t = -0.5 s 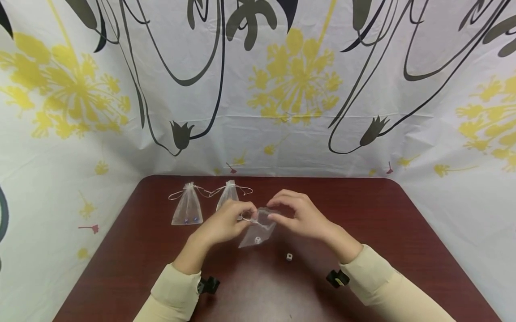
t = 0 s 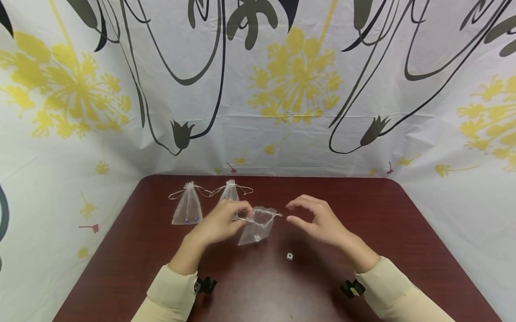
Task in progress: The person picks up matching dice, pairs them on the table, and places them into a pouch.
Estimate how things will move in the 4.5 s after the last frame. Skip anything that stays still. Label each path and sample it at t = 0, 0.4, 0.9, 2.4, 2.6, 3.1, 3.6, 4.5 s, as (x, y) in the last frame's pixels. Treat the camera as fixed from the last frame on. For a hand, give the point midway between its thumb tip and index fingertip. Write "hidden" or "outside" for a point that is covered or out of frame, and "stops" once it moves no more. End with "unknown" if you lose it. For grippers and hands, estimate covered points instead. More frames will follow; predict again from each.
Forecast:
small white die: (289, 256) (289, 256) (289, 256) (304, 213) (307, 208) (306, 204) (278, 209) hidden
left hand: (252, 220) (253, 220) (252, 222) (251, 222) (252, 222) (256, 221) (265, 220) (263, 216)
right hand: (291, 214) (294, 219) (291, 244) (307, 217) (309, 212) (307, 208) (281, 213) (288, 218)

